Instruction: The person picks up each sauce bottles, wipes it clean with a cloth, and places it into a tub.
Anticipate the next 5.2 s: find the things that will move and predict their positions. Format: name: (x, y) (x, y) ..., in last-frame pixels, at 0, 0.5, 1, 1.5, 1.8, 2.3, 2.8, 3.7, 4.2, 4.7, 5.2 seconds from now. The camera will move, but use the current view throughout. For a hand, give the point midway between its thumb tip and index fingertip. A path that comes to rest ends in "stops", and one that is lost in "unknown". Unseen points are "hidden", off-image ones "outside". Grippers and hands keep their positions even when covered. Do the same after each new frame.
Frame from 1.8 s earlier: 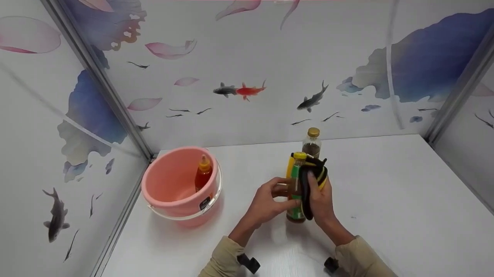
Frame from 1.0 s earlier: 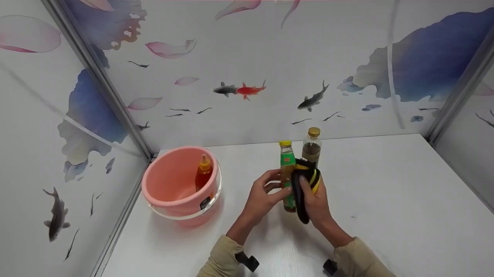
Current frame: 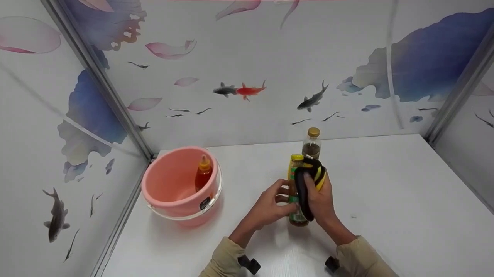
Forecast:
green-labeled sauce bottle with yellow cap: (296, 191) (295, 188) (289, 178) (290, 181) (290, 182) (296, 189) (295, 187) (283, 176) (290, 184) (295, 189) (294, 187)
left hand: (302, 194) (302, 191) (293, 179) (294, 182) (296, 184) (300, 192) (300, 188) (289, 178) (297, 184) stops

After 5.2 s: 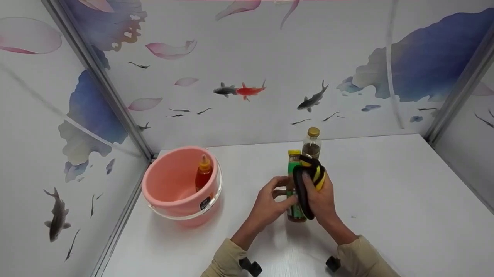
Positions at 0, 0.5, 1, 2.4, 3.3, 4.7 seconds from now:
green-labeled sauce bottle with yellow cap: (294, 187) (285, 176) (290, 181) (296, 186) (286, 174) (295, 190)
left hand: (299, 186) (289, 176) (293, 181) (302, 187) (290, 176) (303, 191)

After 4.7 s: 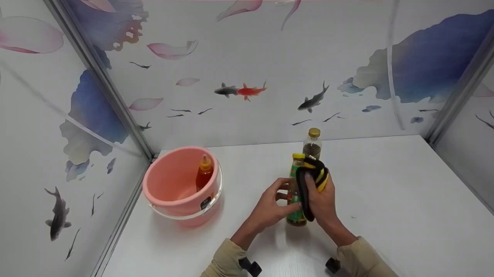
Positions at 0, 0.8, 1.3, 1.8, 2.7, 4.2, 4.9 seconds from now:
green-labeled sauce bottle with yellow cap: (296, 190) (287, 178) (291, 181) (296, 185) (291, 177) (293, 184) (288, 180)
left hand: (303, 192) (292, 180) (295, 184) (301, 188) (294, 180) (300, 186) (293, 183)

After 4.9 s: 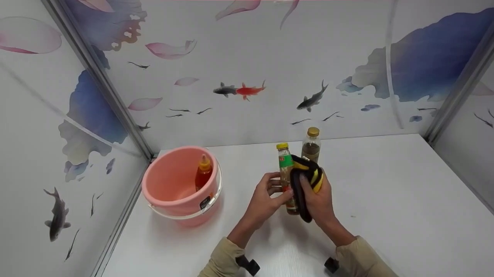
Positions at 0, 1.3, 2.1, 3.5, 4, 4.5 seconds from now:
green-labeled sauce bottle with yellow cap: (287, 179) (287, 179) (291, 185) (289, 179) (289, 178) (295, 188)
left hand: (292, 182) (291, 181) (297, 188) (293, 181) (293, 180) (301, 191)

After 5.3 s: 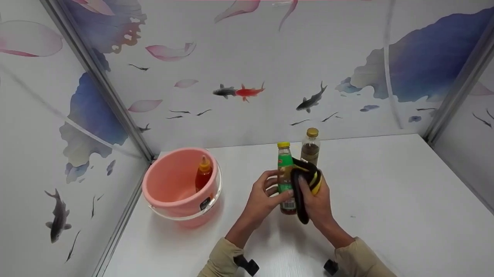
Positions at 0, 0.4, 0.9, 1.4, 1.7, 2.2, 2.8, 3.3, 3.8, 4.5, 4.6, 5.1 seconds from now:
green-labeled sauce bottle with yellow cap: (286, 178) (288, 179) (292, 183) (296, 189) (296, 188) (289, 181) (286, 178) (290, 183) (297, 189) (287, 178) (287, 175) (292, 182)
left hand: (291, 181) (293, 182) (297, 187) (302, 193) (302, 192) (296, 184) (292, 182) (296, 187) (304, 193) (294, 181) (291, 179) (297, 185)

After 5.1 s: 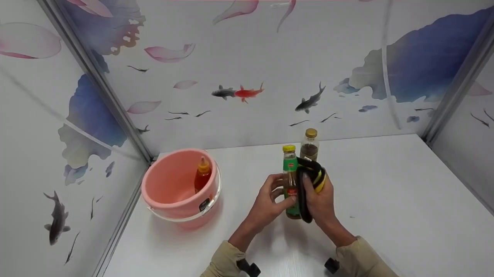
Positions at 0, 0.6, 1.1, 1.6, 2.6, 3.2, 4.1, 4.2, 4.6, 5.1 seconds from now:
green-labeled sauce bottle with yellow cap: (291, 182) (297, 189) (294, 185) (285, 177) (291, 182) (297, 190) (285, 178) (283, 177) (291, 182) (295, 188)
left hand: (296, 186) (301, 192) (299, 188) (292, 180) (298, 187) (302, 193) (290, 180) (289, 179) (293, 183) (301, 189)

